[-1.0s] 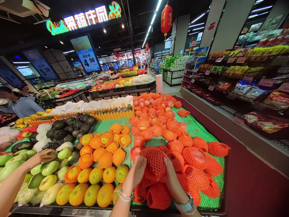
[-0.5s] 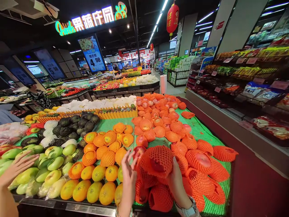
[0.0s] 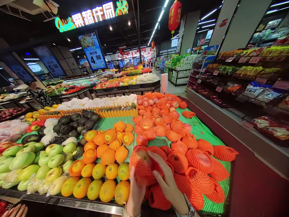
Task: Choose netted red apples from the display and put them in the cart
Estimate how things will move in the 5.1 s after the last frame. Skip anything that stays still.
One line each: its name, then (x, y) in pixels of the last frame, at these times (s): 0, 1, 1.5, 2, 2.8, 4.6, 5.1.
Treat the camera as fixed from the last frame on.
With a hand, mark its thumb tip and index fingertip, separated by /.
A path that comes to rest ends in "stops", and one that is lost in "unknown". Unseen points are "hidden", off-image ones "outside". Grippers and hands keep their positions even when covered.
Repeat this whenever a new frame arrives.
red apple in orange foam net: (144, 165) (139, 168) (151, 165) (137, 170) (142, 171) (155, 153) (155, 153)
right hand: (152, 170)/(149, 156) (155, 169)/(158, 158) (151, 169)/(157, 156) (144, 169)/(142, 155) (148, 165)/(145, 152) outside unknown

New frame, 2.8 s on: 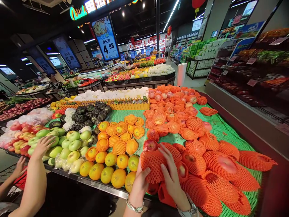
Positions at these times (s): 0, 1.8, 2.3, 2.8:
red apple in orange foam net: (154, 166) (167, 150) stops
left hand: (150, 167)/(145, 150) (147, 155)/(142, 147) unknown
right hand: (161, 162)/(159, 148) outside unknown

